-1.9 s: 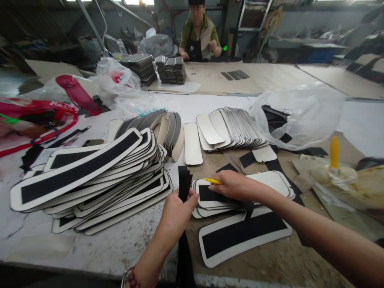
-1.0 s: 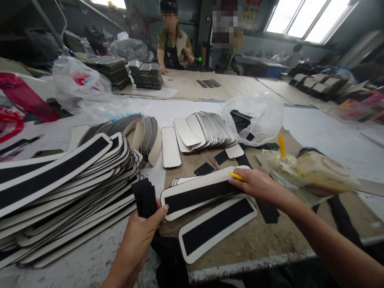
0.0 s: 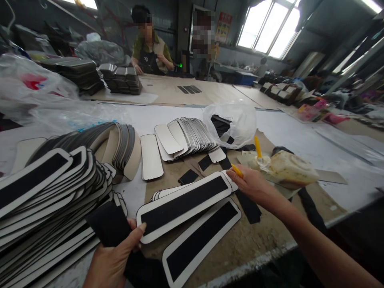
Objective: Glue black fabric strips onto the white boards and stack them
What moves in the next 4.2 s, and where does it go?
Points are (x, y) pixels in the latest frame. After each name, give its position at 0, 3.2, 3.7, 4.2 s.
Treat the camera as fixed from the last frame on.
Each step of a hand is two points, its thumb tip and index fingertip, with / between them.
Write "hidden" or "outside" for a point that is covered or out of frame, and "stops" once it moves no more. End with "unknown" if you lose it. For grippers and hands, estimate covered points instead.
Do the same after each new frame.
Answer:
yellow-handled glue brush: (238, 172) (295, 153) (278, 150) (277, 169)
bundle of black fabric strips: (110, 226) hidden hidden (140, 215)
long white board: (184, 206) (206, 233) stops
black fabric strip: (184, 206) (205, 233) stops
right hand: (228, 172)/(232, 179) (300, 142)/(294, 148) (268, 145)/(269, 151) (290, 158)/(281, 167)

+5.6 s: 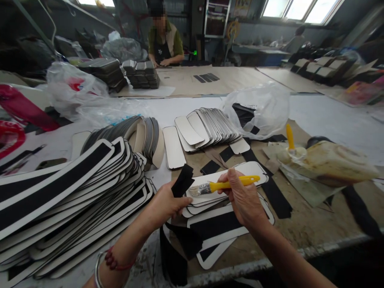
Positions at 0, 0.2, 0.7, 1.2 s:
yellow-handled glue brush: (223, 186) (227, 185) (268, 179) (291, 186)
right hand: (230, 171)/(223, 180) (229, 172)/(223, 181) (261, 169)/(258, 177) (273, 176)/(271, 183)

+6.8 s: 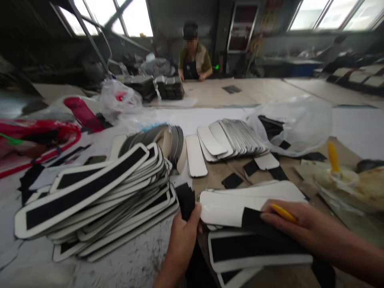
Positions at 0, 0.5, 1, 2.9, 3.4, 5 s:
yellow-handled glue brush: (283, 213) (231, 205) (233, 208) (257, 202) (307, 205) (338, 217)
bundle of black fabric strips: (186, 202) (187, 210) (189, 208) hidden hidden (173, 224)
long white board: (252, 205) (252, 205) (252, 205) (252, 205) (267, 226) (286, 239)
black fabric strip: (282, 234) (241, 230) (240, 232) (232, 213) (244, 221) (249, 228)
left hand: (202, 208)/(200, 228) (200, 206)/(203, 219) (200, 204)/(201, 219) unknown
right hand: (262, 222)/(277, 239) (223, 214)/(231, 221) (225, 217)/(231, 225) (254, 210)/(248, 209) (284, 209)/(295, 219) (311, 211)/(320, 227)

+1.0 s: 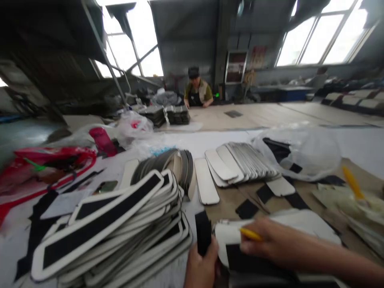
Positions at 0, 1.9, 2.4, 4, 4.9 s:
yellow-handled glue brush: (252, 235) (277, 228) (334, 232) (372, 248) (360, 232)
bundle of black fabric strips: (203, 234) hidden hidden (190, 253) hidden
long white board: (276, 238) (276, 238) (299, 257) (319, 273) (311, 268)
black fabric strip: (264, 266) (251, 241) (267, 251) (274, 261) (273, 243)
right hand: (245, 245)/(252, 255) (276, 238)/(269, 237) (309, 237)/(323, 250) (340, 239)/(355, 260) (331, 225)/(326, 243)

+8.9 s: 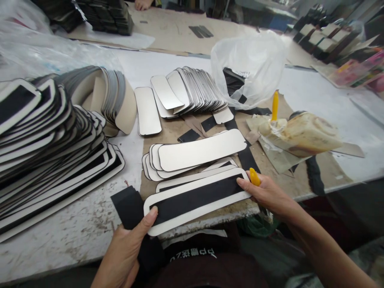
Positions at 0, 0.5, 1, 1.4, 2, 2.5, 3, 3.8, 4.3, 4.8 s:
yellow-handled glue brush: (257, 182) (255, 165) (327, 135) (199, 145) (203, 146) (242, 136) (307, 125) (251, 132) (188, 139) (258, 120)
bundle of black fabric strips: (129, 208) (124, 200) (133, 179) (140, 163) (149, 169) (151, 171) (151, 170) (144, 168) (144, 167) (142, 171)
long white board: (197, 201) (194, 187) stops
black fabric strip: (197, 201) (194, 186) stops
long white board: (202, 150) (202, 150) (202, 150) (202, 150) (202, 150) (202, 150) (202, 150) (201, 151) (189, 149) (189, 149)
left hand: (158, 205)/(152, 192) (143, 201)/(140, 225) unknown
right hand: (237, 179)/(245, 189) (246, 163)/(251, 172) (366, 104)/(303, 131) (197, 135)/(198, 143) (195, 138)/(200, 146) (236, 129)/(237, 136) (283, 116)/(280, 123) (240, 133)/(247, 140) (196, 113)/(185, 136) (247, 121)/(252, 131)

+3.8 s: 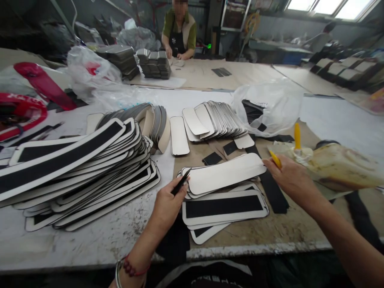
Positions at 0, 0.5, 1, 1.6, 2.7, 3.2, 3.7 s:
yellow-handled glue brush: (276, 160) (226, 165) (282, 152) (313, 188) (334, 169) (340, 180) hidden
bundle of black fabric strips: (181, 183) (181, 182) (179, 186) (171, 184) hidden hidden (167, 215)
long white board: (227, 174) (223, 171) (223, 171) (240, 180) (223, 208) stops
left hand: (189, 183)/(188, 176) (189, 182)/(189, 176) (188, 182)/(187, 177) (183, 187)/(179, 177) unknown
right hand: (265, 160)/(272, 167) (234, 147)/(222, 162) (272, 152)/(276, 160) (293, 177)/(296, 181) (323, 162)/(320, 168) (322, 174)/(322, 177) unknown

